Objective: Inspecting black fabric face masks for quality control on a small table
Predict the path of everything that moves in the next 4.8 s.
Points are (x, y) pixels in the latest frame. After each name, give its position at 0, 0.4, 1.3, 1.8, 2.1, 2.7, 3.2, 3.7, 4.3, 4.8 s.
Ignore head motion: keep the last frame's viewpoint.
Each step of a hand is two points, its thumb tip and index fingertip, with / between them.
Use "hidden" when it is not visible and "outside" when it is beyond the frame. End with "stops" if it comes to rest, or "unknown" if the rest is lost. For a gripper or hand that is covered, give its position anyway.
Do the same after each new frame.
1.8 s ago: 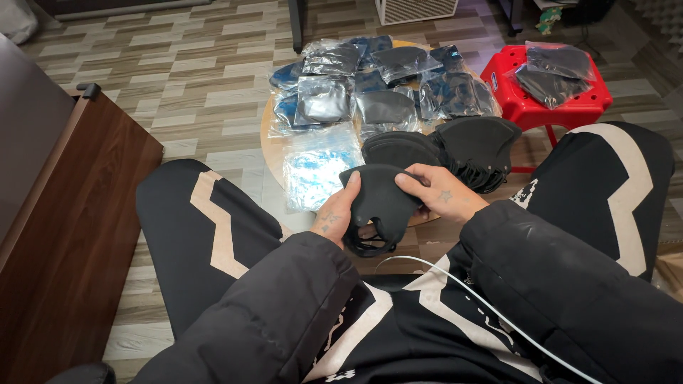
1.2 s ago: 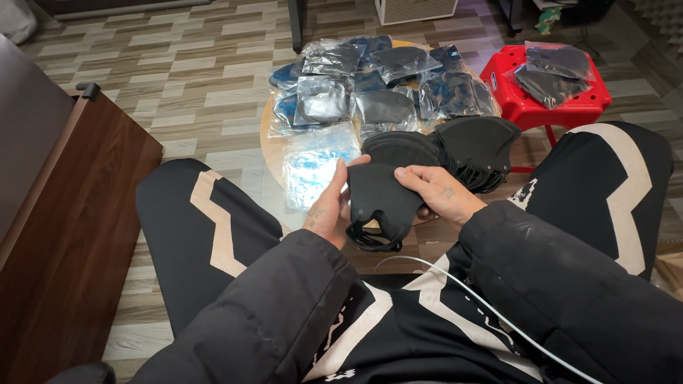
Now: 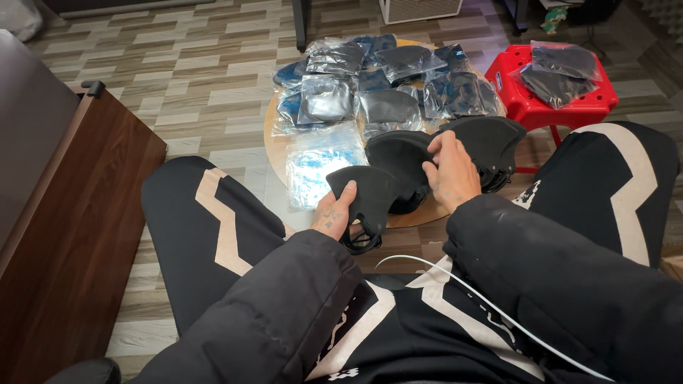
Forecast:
stack of black fabric masks: (365, 198) (353, 191) (382, 202) (384, 196) (383, 198) (385, 203) (365, 202) (365, 203) (356, 192) (373, 202)
black fabric mask: (403, 158) (433, 157) (386, 198) hidden hidden hidden hidden hidden hidden hidden
black fabric mask: hidden hidden hidden hidden hidden hidden (402, 157) (402, 157) (438, 145) (378, 195)
left hand: (357, 181)/(344, 186) (345, 172)/(334, 177) (380, 172)/(372, 178) (338, 160)/(360, 154) (344, 164)/(363, 155) (368, 166)/(378, 175) (359, 184)/(348, 190) (358, 185)/(345, 190) (342, 178)/(331, 184) (369, 180)/(359, 181)
right hand: (428, 166)/(434, 154) (463, 145)/(463, 140) (404, 184)/(410, 175) (404, 173)/(397, 184) (401, 174)/(394, 190) (402, 169)/(395, 181) (406, 182)/(411, 173) (420, 172)/(425, 164) (467, 140)/(464, 133) (407, 180)/(409, 175)

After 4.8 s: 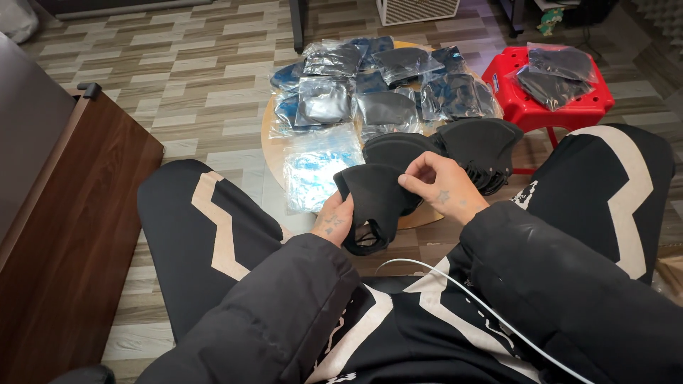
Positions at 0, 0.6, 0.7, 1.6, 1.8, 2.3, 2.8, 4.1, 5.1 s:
stack of black fabric masks: (371, 203) (379, 202) (382, 199) (382, 203) (375, 205) (358, 203) (357, 201) (378, 203) (383, 199)
black fabric mask: hidden hidden hidden hidden hidden (400, 157) (400, 157) (383, 199) hidden
left hand: (367, 181)/(357, 182) (370, 166)/(368, 178) (348, 162)/(361, 168) (363, 169)/(369, 181) (364, 183)/(360, 193) (351, 186)/(338, 190) (348, 185)/(335, 189) (374, 165)/(367, 175) (355, 167)/(368, 168)
right hand: (405, 181)/(407, 176) (397, 178)/(397, 187) (400, 175)/(398, 187) (394, 173)/(391, 184) (397, 173)/(397, 180) (402, 182)/(405, 176) (414, 176)/(419, 170) (403, 177)/(409, 177) (393, 173)/(392, 183)

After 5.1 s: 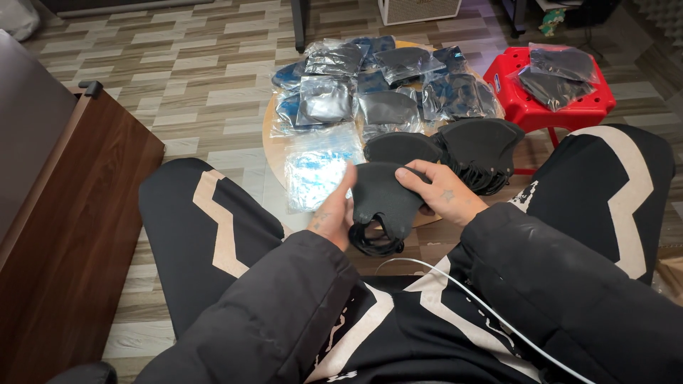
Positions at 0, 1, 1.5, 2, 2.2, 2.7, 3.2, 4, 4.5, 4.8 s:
stack of black fabric masks: (384, 199) (361, 200) (351, 190) (373, 201) (377, 201) (383, 199) (387, 204) (416, 170) stops
black fabric mask: hidden (401, 160) (415, 173) (377, 196) hidden hidden hidden hidden hidden hidden
left hand: (356, 167)/(369, 168) (349, 186)/(337, 188) (341, 177)/(329, 182) (373, 176)/(363, 179) (375, 175)/(363, 183) (336, 159)/(360, 155) (350, 165)/(367, 165) (334, 168)/(323, 165) (338, 190)/(321, 180) (325, 190)/(308, 183)
right hand: (394, 173)/(393, 183) (422, 168)/(425, 160) (443, 161)/(438, 152) (407, 183)/(409, 177) (408, 183)/(409, 187) (401, 174)/(397, 193) (400, 173)/(399, 189) (422, 154)/(425, 154) stops

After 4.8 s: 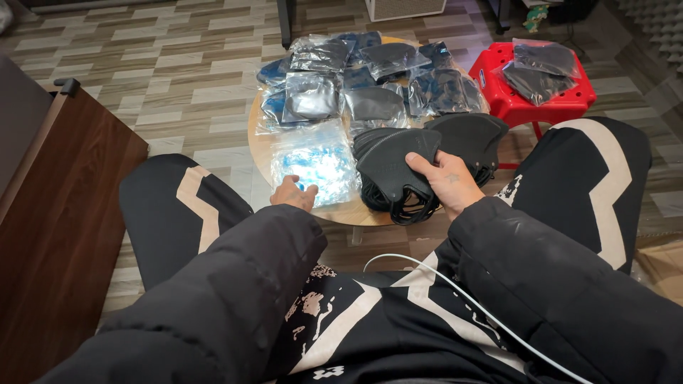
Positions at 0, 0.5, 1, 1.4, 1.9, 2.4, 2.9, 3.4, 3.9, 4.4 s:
stack of black fabric masks: (400, 169) (400, 168) (399, 169) (392, 148) (400, 94) (396, 143) (376, 184) (381, 158) (373, 157) (352, 119)
clear plastic bag: (314, 163) (314, 165) (311, 169) (306, 159) (358, 156) (374, 165) (375, 179) (373, 157) (369, 155) (348, 113)
left hand: (314, 187)/(296, 180) (275, 169)/(280, 176) (312, 168)/(307, 170) (318, 150)/(307, 150) (351, 151)/(336, 133) (379, 154)/(373, 144) (387, 154)/(382, 128) (357, 154)/(351, 147) (360, 149)/(352, 150) (345, 115)/(341, 122)
right hand: (405, 150)/(410, 152) (405, 150)/(410, 151) (405, 153)/(410, 152) (393, 133)/(397, 123) (407, 88)/(397, 74) (384, 147)/(378, 135) (386, 175)/(384, 172) (394, 156)/(389, 145) (388, 146)/(390, 150) (397, 162)/(389, 168)

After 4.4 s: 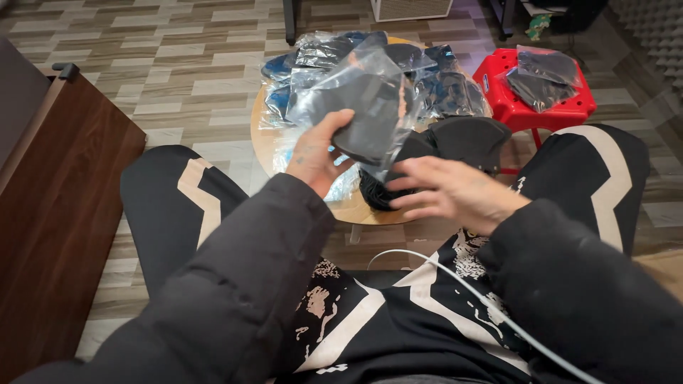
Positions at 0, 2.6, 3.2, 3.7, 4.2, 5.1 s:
clear plastic bag: (361, 109) (634, 311) (629, 314) (629, 314) hidden hidden
left hand: (356, 111)/(351, 119) (353, 183)/(355, 181) (353, 192)/(355, 192) (347, 187)/(347, 185) stops
right hand: (407, 160)/(396, 166) (631, 325)/(615, 308) (613, 361)/(607, 341) (591, 92)/(580, 95) (416, 176)/(409, 165) (437, 138)/(440, 133)

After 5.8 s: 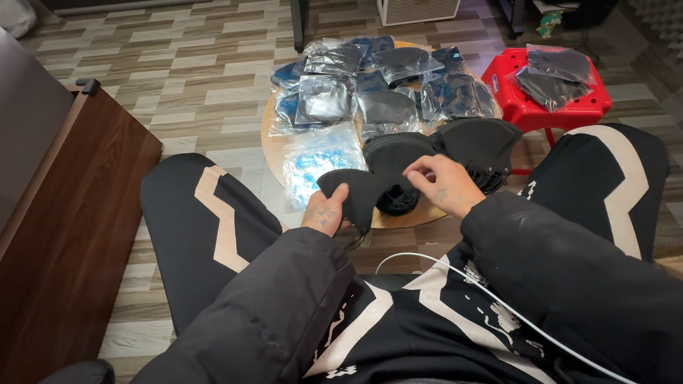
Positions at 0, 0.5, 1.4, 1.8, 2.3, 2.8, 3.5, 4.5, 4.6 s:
black fabric mask: (357, 194) (355, 198) (342, 188) (353, 197) (370, 204) (378, 194) (382, 197) (358, 201) (358, 201)
black fabric mask: (399, 156) (399, 156) (392, 186) (376, 196) (378, 204) (383, 193) (384, 197) (360, 201) (360, 200)
left hand: (350, 184)/(339, 192) (346, 190)/(335, 197) (334, 184)/(324, 193) (367, 165)/(352, 183) (369, 173)/(352, 188) (336, 163)/(349, 155) (346, 161)/(364, 156) (349, 184)/(340, 192) (350, 184)/(341, 192)
right hand: (410, 175)/(406, 173) (419, 182)/(419, 170) (420, 170)/(414, 165) (397, 185)/(397, 180) (395, 183)/(399, 200) (401, 172)/(402, 191) (396, 172)/(395, 189) (414, 185)/(417, 173) (418, 180)/(423, 169)

